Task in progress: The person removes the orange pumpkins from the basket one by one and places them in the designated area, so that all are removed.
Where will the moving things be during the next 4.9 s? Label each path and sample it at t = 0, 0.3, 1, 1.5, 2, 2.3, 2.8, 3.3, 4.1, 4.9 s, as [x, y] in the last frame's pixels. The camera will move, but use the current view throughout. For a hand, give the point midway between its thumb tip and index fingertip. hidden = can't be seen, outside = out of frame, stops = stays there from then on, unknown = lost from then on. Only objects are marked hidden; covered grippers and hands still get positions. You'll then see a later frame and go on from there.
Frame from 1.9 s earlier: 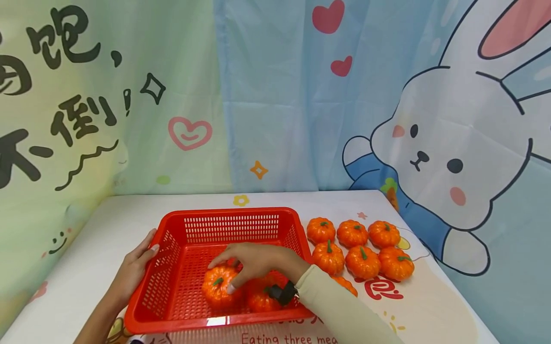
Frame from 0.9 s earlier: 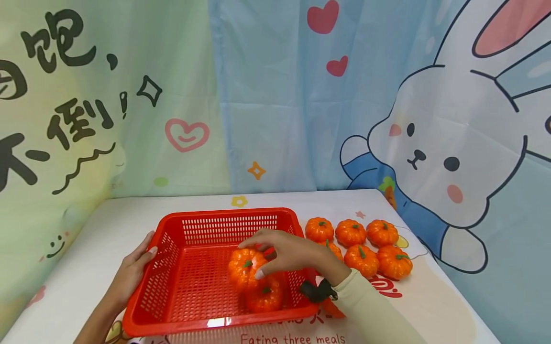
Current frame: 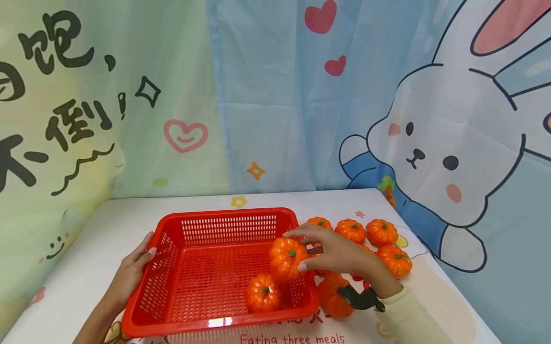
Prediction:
small orange pumpkin: [288, 259] [305, 258] [347, 261] [369, 282] [380, 302] [376, 300] stops
right hand: [296, 249] [314, 248] [357, 253] [378, 272] [389, 292] [384, 290] [382, 284] [363, 259] [296, 242] [252, 267]

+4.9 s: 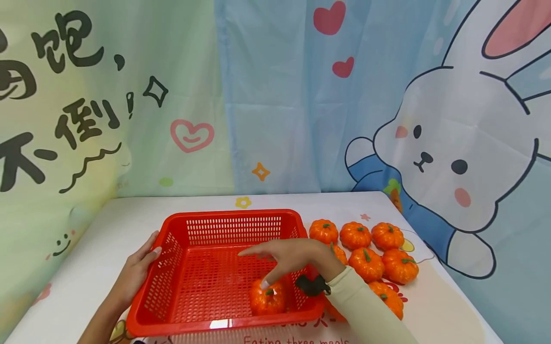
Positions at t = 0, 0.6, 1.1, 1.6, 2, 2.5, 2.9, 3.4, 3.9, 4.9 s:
small orange pumpkin: [269, 296] [269, 296] [267, 295] [262, 292] [266, 286] [276, 283] [285, 275] [302, 263] [325, 258] [407, 282]
right hand: [256, 268] [261, 283] [265, 288] [262, 284] [266, 276] [276, 273] [288, 262] [308, 250] [334, 246] [413, 270]

